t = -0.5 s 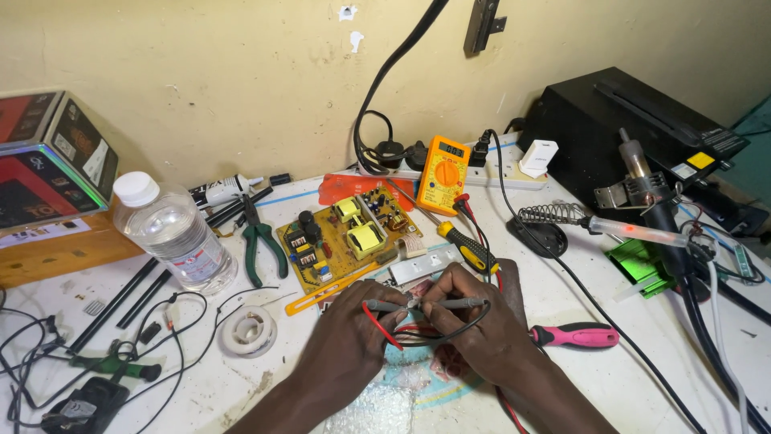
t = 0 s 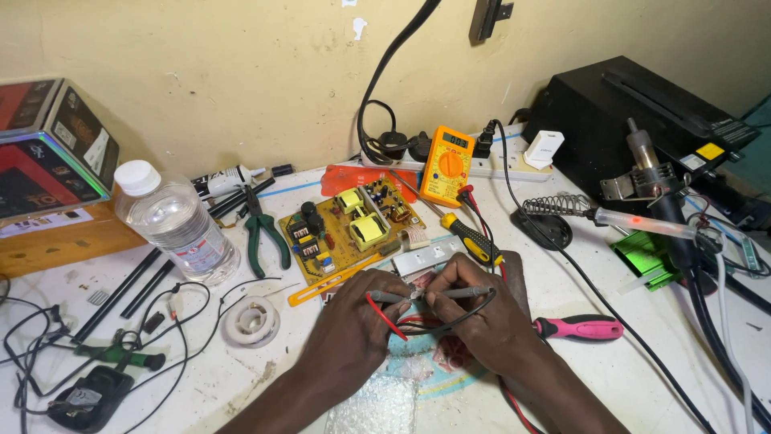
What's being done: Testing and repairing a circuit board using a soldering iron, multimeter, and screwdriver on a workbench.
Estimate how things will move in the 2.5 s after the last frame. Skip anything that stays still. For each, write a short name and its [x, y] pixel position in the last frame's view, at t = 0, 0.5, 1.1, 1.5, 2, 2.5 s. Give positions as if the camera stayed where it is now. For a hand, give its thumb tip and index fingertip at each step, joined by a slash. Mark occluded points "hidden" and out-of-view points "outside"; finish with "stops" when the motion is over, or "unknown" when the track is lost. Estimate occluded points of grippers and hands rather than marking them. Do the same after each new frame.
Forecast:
left hand: [400, 307]/[409, 298] [403, 307]/[410, 300] [400, 301]/[404, 312] [395, 301]/[400, 320] [395, 296]/[401, 298] [394, 295]/[404, 298]

